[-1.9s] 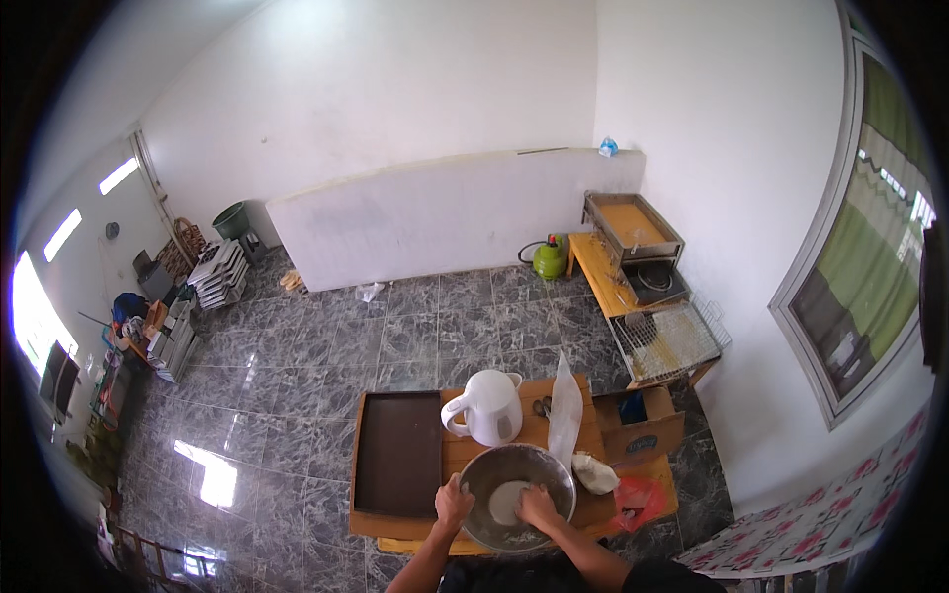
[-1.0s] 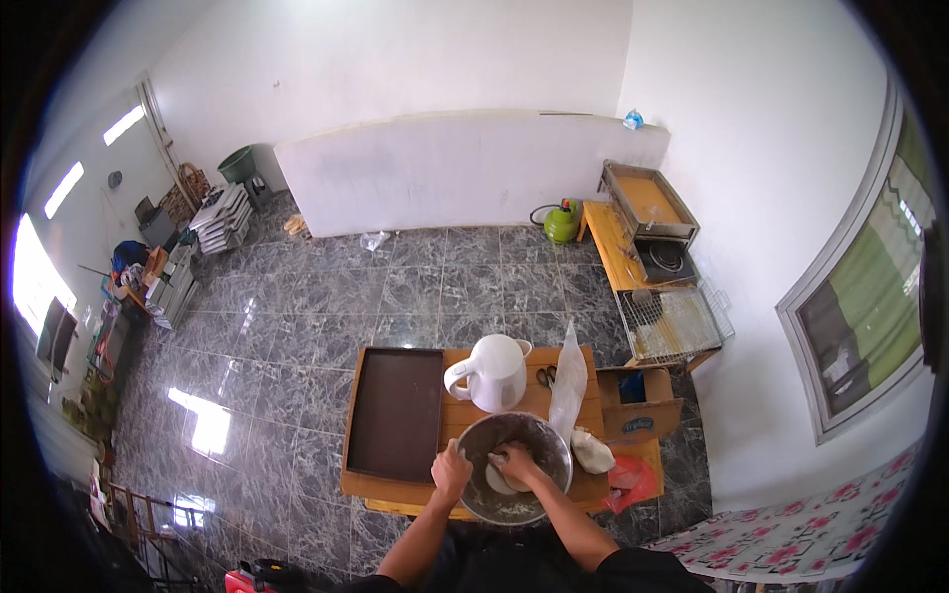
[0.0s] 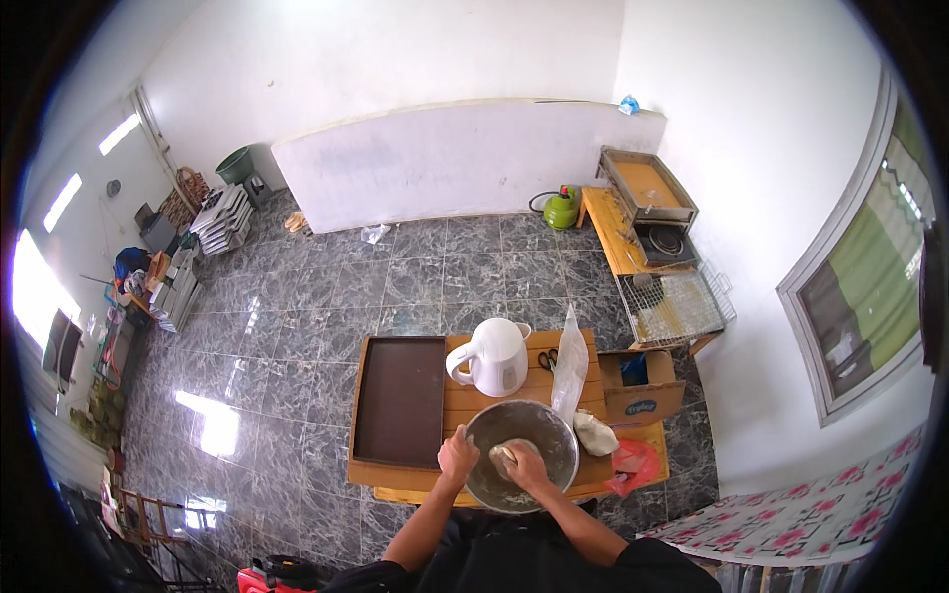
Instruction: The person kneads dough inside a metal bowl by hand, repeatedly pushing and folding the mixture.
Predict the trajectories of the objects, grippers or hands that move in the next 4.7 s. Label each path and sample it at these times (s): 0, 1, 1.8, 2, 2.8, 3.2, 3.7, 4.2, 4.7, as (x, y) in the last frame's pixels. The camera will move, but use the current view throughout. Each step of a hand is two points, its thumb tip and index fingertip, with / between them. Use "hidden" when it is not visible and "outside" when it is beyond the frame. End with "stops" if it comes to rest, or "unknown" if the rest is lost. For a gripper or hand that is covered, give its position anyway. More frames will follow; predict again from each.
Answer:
lump of pale dough: (504, 458) (494, 454) (501, 443) (492, 447) (496, 448) (501, 452) (508, 482) stops
right hand: (501, 456)/(504, 451) (499, 458)/(504, 449) (499, 439)/(504, 427) (486, 449)/(490, 435) (492, 450)/(497, 435) (494, 449)/(498, 435) (491, 463)/(499, 462) (501, 452)/(513, 484) (501, 444)/(512, 476)

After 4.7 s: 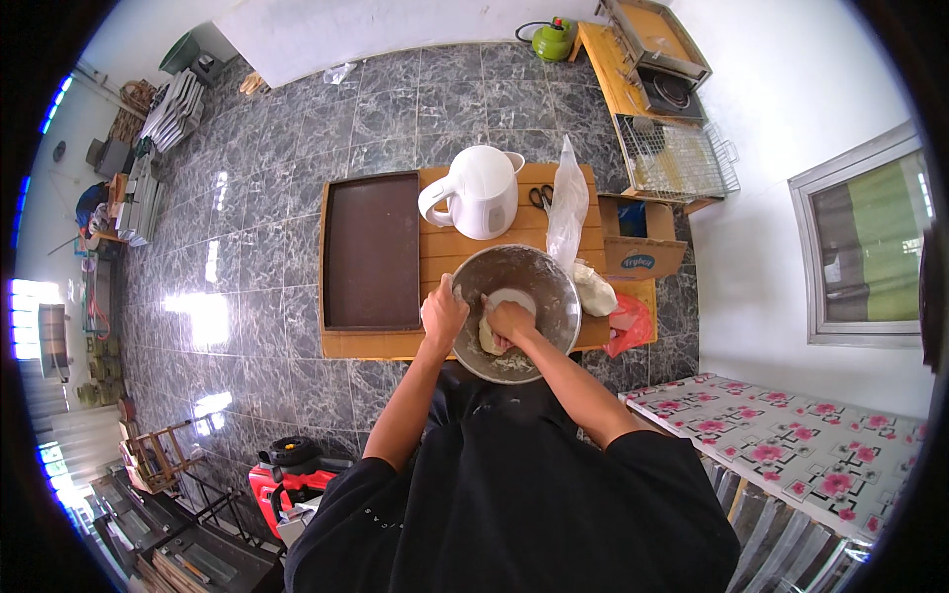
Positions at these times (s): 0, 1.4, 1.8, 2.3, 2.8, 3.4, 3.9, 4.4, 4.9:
right hand: (485, 297)/(499, 333) (484, 323)/(489, 315) (492, 313)/(505, 305) (481, 315)/(481, 323) (490, 313)/(494, 304) (479, 329)/(499, 366) (490, 300)/(500, 319) (506, 280)/(503, 305) (476, 325)/(473, 309)

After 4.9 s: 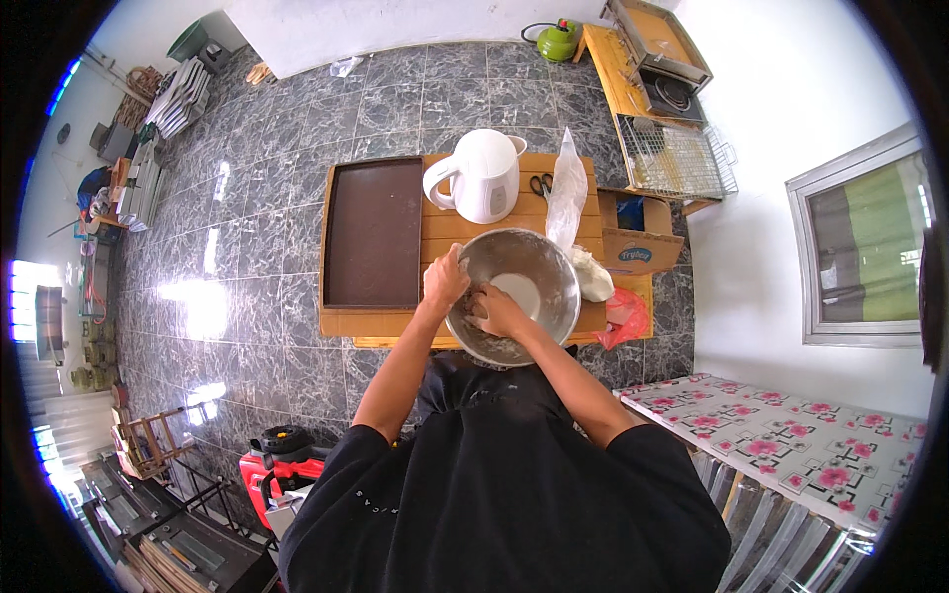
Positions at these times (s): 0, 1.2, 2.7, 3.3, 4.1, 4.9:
lump of pale dough: (483, 310) (489, 321) (490, 317) (493, 316) (505, 339) (496, 331)
left hand: (467, 261)/(459, 248) (456, 289)/(454, 271) (459, 293)/(459, 277) stops
right hand: (477, 307)/(475, 291) (480, 318)/(491, 326) (485, 285)/(489, 310) (489, 293)/(492, 284) (497, 329)/(515, 341) (490, 293)/(501, 311)

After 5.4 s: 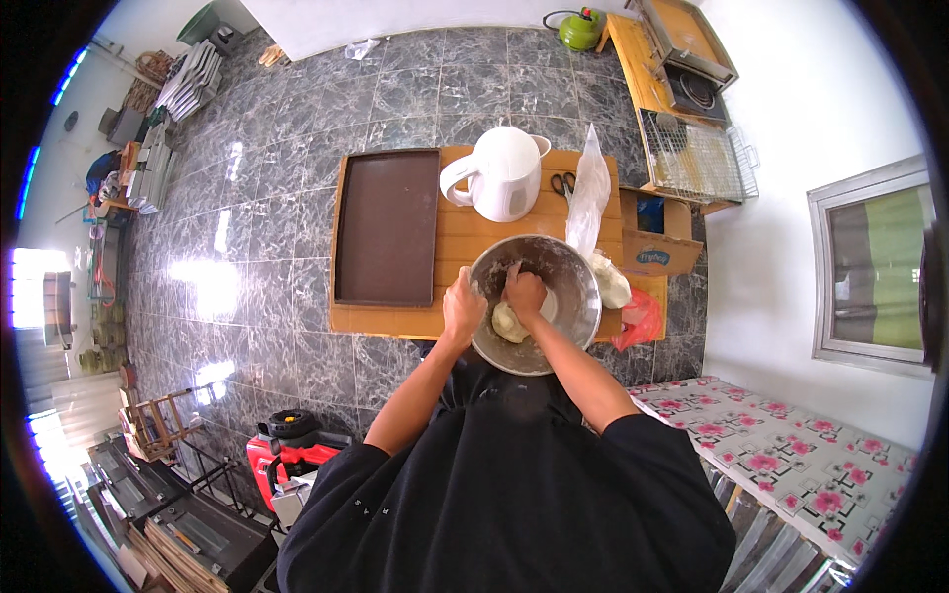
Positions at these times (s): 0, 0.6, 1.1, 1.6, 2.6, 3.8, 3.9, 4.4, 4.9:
left hand: (474, 290)/(471, 274) (475, 292)/(469, 271) (478, 290)/(473, 270) (474, 292)/(470, 276) (474, 290)/(470, 273) (466, 279)/(461, 262) (462, 278)/(458, 259) (465, 276)/(460, 258) (469, 275)/(465, 255)
right hand: (513, 265)/(512, 288) (517, 307)/(528, 286) (508, 314)/(516, 304) (488, 319)/(497, 342) (506, 275)/(515, 289) (493, 322)/(492, 295) (495, 324)/(498, 301) (501, 341)/(528, 348) (493, 305)/(513, 335)

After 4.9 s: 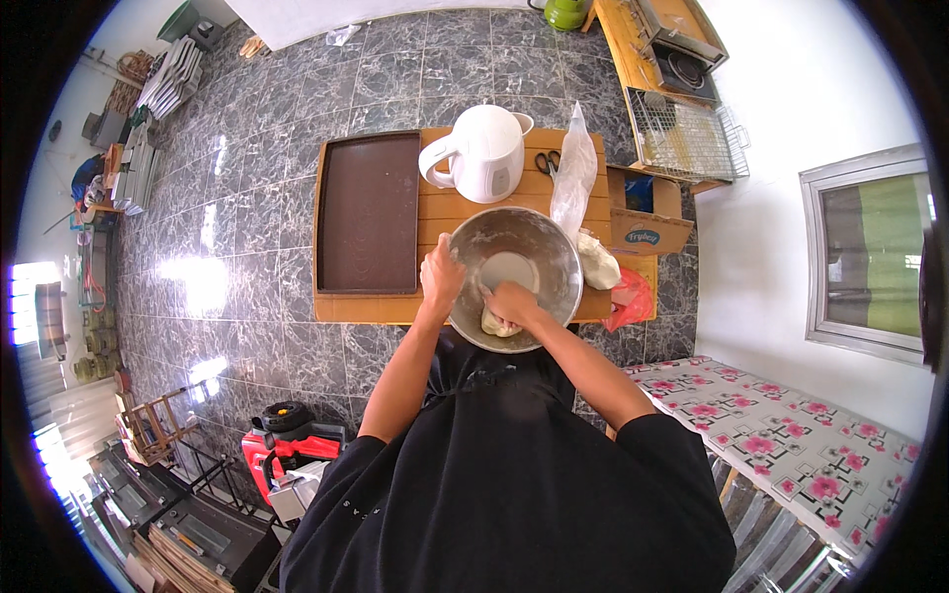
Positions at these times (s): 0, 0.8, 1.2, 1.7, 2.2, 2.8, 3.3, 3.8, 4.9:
lump of pale dough: (501, 320) (497, 296) (505, 298) (491, 299) (518, 299) (504, 331) (493, 318) (499, 308) (504, 323)
right hand: (479, 288)/(501, 319) (486, 238)/(492, 256) (502, 234)/(499, 241) (479, 306)/(479, 292) (518, 306)/(528, 298) (478, 309)/(505, 333) (478, 272)/(488, 290) (476, 278)/(482, 284) (490, 307)/(503, 303)

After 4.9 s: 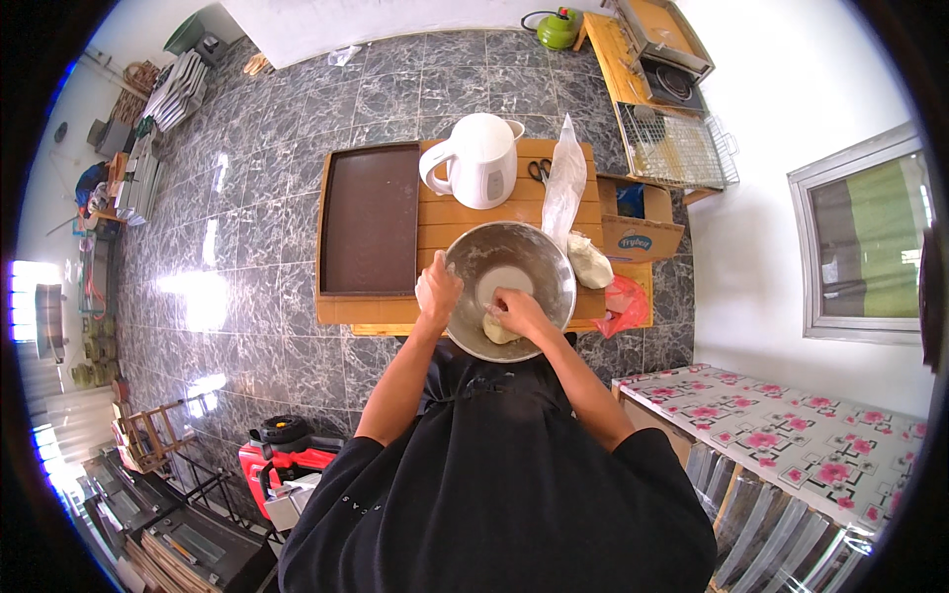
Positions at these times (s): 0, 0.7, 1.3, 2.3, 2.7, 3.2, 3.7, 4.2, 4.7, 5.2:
lump of pale dough: (501, 325) (503, 315) (507, 326) (507, 315) (500, 316) (497, 301) (506, 296) (508, 294) (502, 307) (499, 321)
left hand: (451, 274)/(444, 256) (456, 272)/(450, 255) (457, 274)/(451, 254) (459, 271)/(456, 260) (460, 271)/(454, 255) (449, 280)/(441, 264) (433, 283)/(412, 268) (442, 270)/(440, 247) (447, 272)/(445, 253) (449, 271)/(450, 256)
right hand: (487, 309)/(500, 306) (495, 320)/(497, 301) (480, 309)/(502, 340) (472, 291)/(482, 307) (467, 292)/(481, 309) (511, 288)/(520, 270) (518, 268)/(520, 261) (505, 284)/(521, 263) (489, 303)/(502, 314) (474, 287)/(491, 325)

